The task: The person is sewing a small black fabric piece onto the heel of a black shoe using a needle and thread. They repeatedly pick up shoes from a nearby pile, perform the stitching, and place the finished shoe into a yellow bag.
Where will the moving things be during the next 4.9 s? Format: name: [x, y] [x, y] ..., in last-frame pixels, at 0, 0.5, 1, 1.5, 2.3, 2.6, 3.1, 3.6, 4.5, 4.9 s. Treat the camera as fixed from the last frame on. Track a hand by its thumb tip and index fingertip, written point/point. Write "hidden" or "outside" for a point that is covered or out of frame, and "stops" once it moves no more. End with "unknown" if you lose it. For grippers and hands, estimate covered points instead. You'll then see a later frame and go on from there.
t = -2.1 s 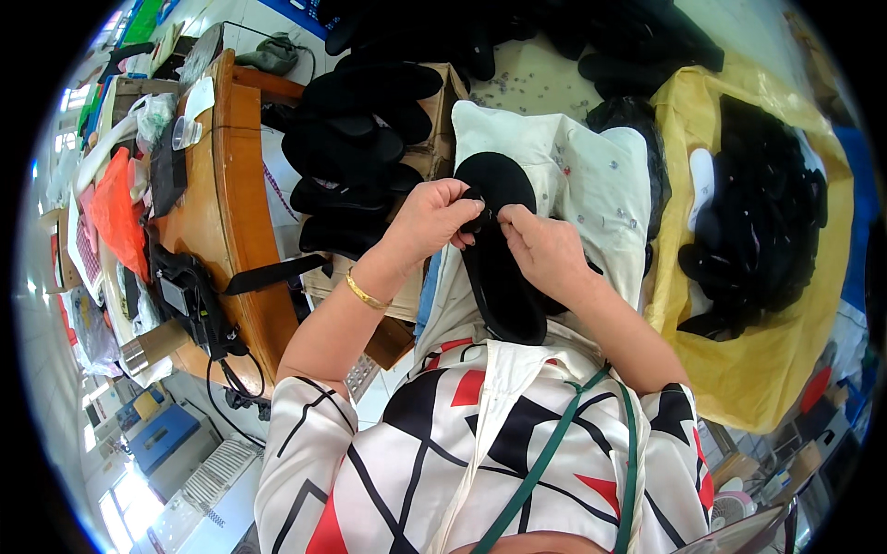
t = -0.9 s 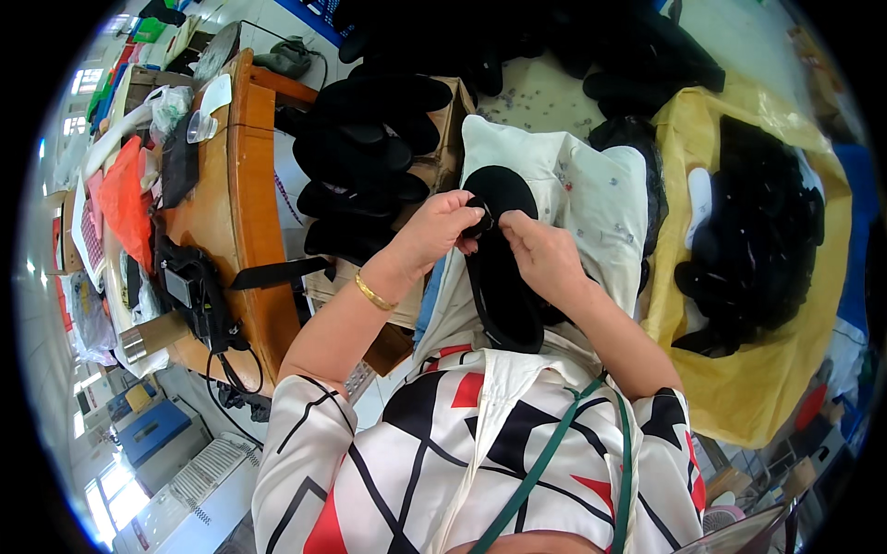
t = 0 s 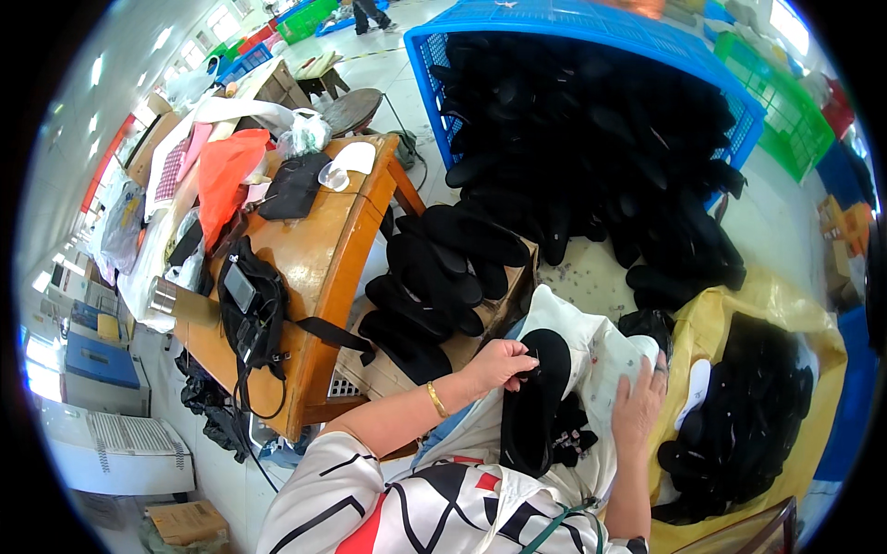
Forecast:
black shoe: [534, 402] [536, 402] [534, 405] [532, 403] [535, 411] [535, 409] [522, 400] [506, 443] [524, 451] [512, 448]
sewing needle with thread: hidden hidden hidden hidden hidden hidden hidden [585, 395] [566, 417] [557, 427]
left hand: [537, 359]/[531, 367] [545, 362]/[534, 372] [542, 360]/[534, 371] [537, 358]/[532, 369] [547, 384]/[557, 370] [543, 382]/[546, 367] [554, 360]/[563, 353] [534, 406]/[557, 398] [568, 429]/[548, 427] [546, 433]/[537, 429]
right hand: [627, 379]/[644, 360] [578, 364]/[585, 351] [545, 360]/[547, 358] [564, 330]/[561, 334] [590, 385]/[600, 382] [579, 390]/[593, 395] [589, 408]/[600, 415] [596, 392]/[589, 390] [596, 475]/[595, 464] [572, 440]/[573, 438]

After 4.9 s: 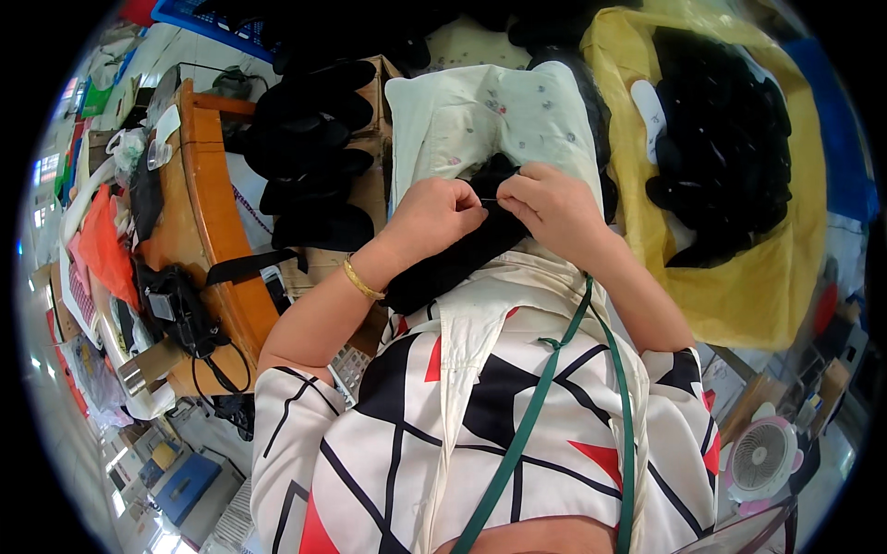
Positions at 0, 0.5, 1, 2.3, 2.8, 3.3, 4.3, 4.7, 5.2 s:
scissors on a green strap: hidden hidden [568, 257] hidden hidden hidden hidden hidden [544, 248]
left hand: [483, 214]/[473, 216] [478, 203]/[476, 206] [481, 206]/[472, 213] [488, 198]/[484, 209] [484, 196]/[480, 201] [485, 205]/[483, 210] [481, 200]/[479, 196] [487, 201]/[480, 198] [486, 189]/[479, 191]
right hand: [513, 204]/[511, 201] [497, 201]/[494, 199] [520, 176]/[521, 171] [512, 215]/[512, 208] [506, 204]/[507, 199] [497, 192]/[501, 192] [494, 168]/[498, 168] [542, 125]/[546, 125] [553, 271]/[569, 259]

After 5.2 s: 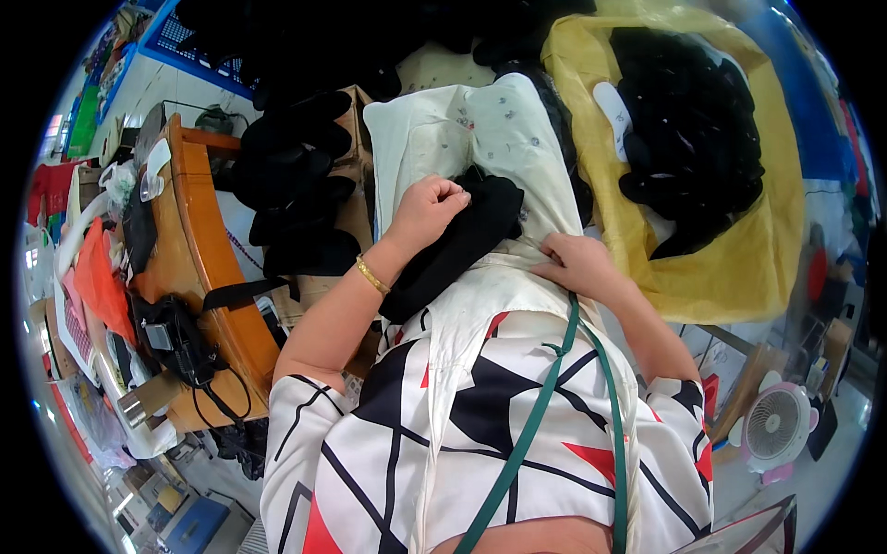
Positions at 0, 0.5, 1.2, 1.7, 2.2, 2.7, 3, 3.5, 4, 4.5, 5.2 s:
black shoe: [452, 249] [452, 249] [452, 249] [452, 249] [452, 249] [452, 249] [452, 249] [448, 245] [458, 228] [467, 227] [434, 233]
scissors on a green strap: [527, 251] [550, 251] [550, 217] [493, 207] [489, 208] [504, 224] [510, 237] [520, 259] stops
left hand: [466, 199]/[459, 201] [468, 198]/[466, 204] [472, 197]/[472, 199] [474, 197]/[472, 200] [473, 198]/[471, 202] [460, 204]/[452, 207] [469, 235]/[461, 233] [459, 231]/[440, 231] [456, 246]/[436, 249] [466, 244]/[470, 224] [475, 243]/[475, 228]
right hand: [537, 270]/[552, 257] [568, 264]/[592, 273] [544, 224]/[542, 215] [491, 218]/[514, 213] [488, 218]/[511, 215] [494, 237]/[516, 222] [494, 178]/[490, 187] [562, 156]/[558, 162] [496, 186]/[502, 191] [481, 202]/[495, 203] [484, 212]/[493, 164]

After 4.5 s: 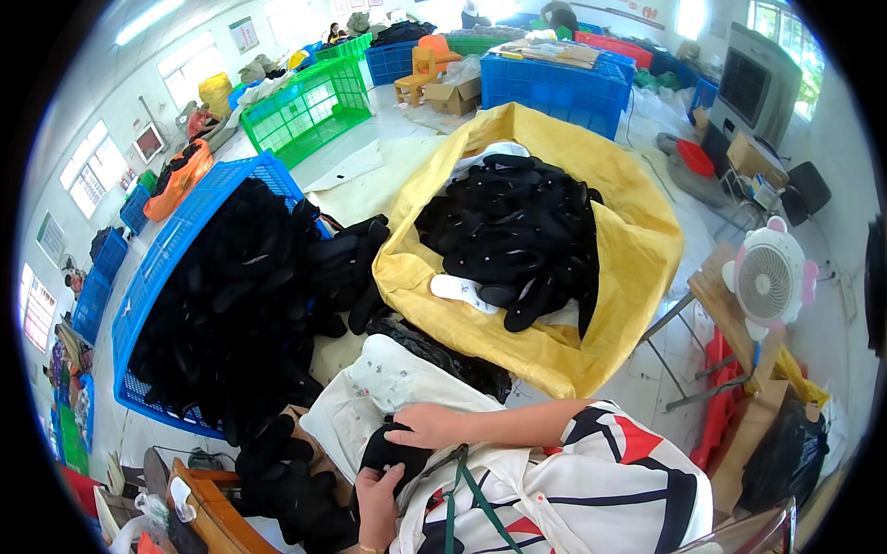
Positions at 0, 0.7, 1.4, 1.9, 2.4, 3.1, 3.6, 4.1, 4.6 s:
black shoe: [392, 457] [377, 472] [418, 291] hidden hidden hidden hidden hidden hidden
small black fabric bow: hidden hidden hidden [386, 440] [392, 459] [393, 465] [399, 465] [400, 478] [404, 466]
left hand: [400, 466]/[397, 454] [408, 462]/[405, 453] [353, 435]/[352, 435] [388, 448]/[380, 446] [400, 462]/[403, 455] [398, 464]/[400, 459] [399, 476]/[401, 471] [407, 478]/[411, 475] [403, 479]/[404, 471]
right hand: [390, 438]/[406, 430] [392, 442]/[377, 413] [473, 293]/[462, 305] [434, 380]/[433, 382] [396, 453]/[403, 445] [396, 460]/[408, 449] [404, 469]/[409, 463] [410, 476]/[406, 471] [406, 460]/[407, 457]

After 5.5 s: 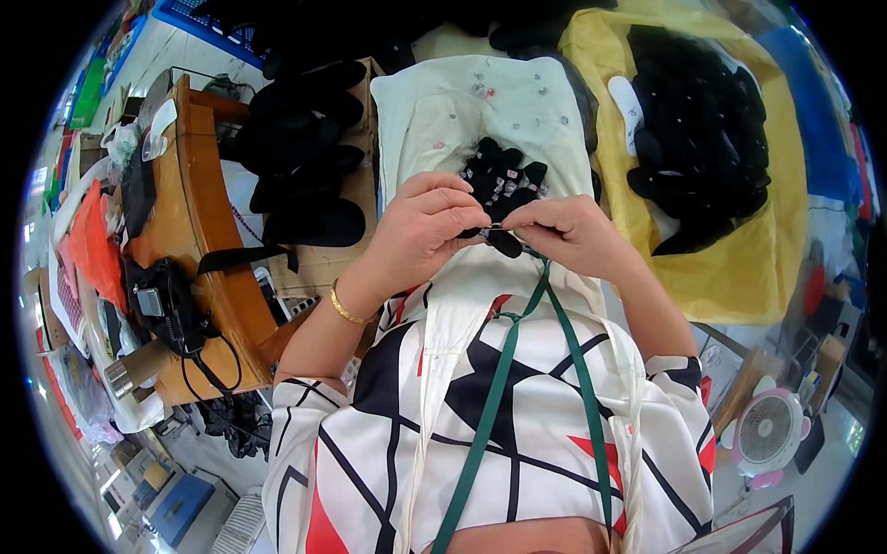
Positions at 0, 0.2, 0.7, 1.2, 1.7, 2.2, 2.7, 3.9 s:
black shoe: [309, 87] [309, 87] [309, 87] [309, 87] [309, 87] [309, 87] [309, 87] [325, 98]
small black fabric bow: [495, 238] [493, 240] [496, 254] [473, 244] [458, 229] [459, 214] [470, 212] [455, 161]
left hand: [473, 240]/[483, 220] [470, 240]/[481, 223] [474, 254]/[485, 238] [476, 263]/[479, 245] [475, 245]/[474, 230] [474, 217]/[474, 205] [481, 223]/[485, 216] [305, 80]/[299, 79]
right hand: [524, 234]/[511, 227] [522, 235]/[509, 230] [506, 244]/[501, 241] [487, 250]/[477, 217] [487, 249]/[488, 238] [571, 182]/[563, 200] [506, 202]/[505, 195] [489, 164]/[492, 178]

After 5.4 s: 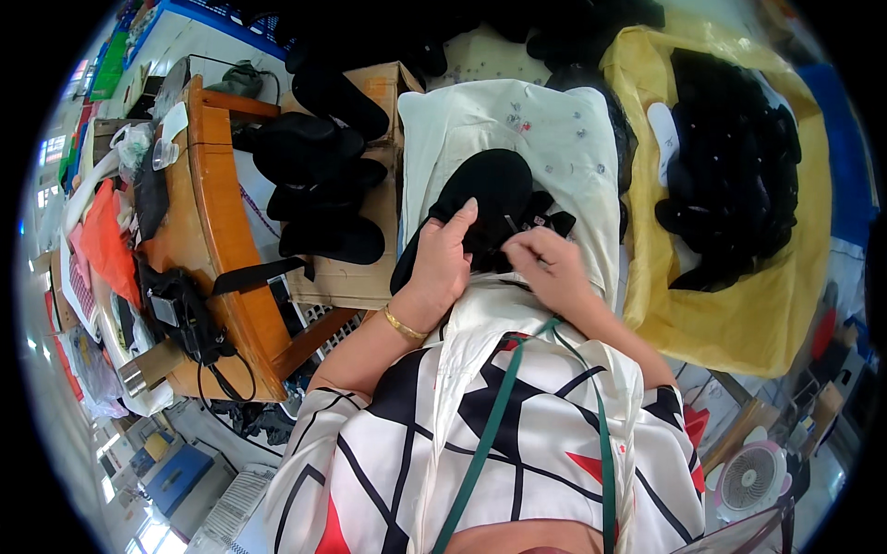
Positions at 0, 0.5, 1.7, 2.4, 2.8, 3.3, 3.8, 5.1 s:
black shoe: [468, 208] [471, 205] [471, 210] [466, 212] [460, 226] [460, 193] [504, 191] [504, 191]
sewing needle with thread: [510, 223] [508, 217] [494, 214] [492, 212] [483, 199] [519, 208] [556, 218] [533, 233]
small black fabric bow: hidden hidden hidden hidden hidden hidden [497, 208] [498, 231]
left hand: [477, 203]/[485, 194] [482, 205]/[486, 189] [482, 213]/[485, 199] [477, 211]/[484, 212] [493, 220]/[500, 214] [522, 235]/[514, 230] [522, 214]/[511, 207] [497, 222]/[505, 224]
right hand: [516, 248]/[514, 247] [523, 229]/[518, 227] [504, 223]/[504, 223] [507, 222]/[504, 215] [501, 211]/[506, 208] [535, 218]/[539, 217] [568, 202]/[559, 209] [546, 244]/[539, 243]

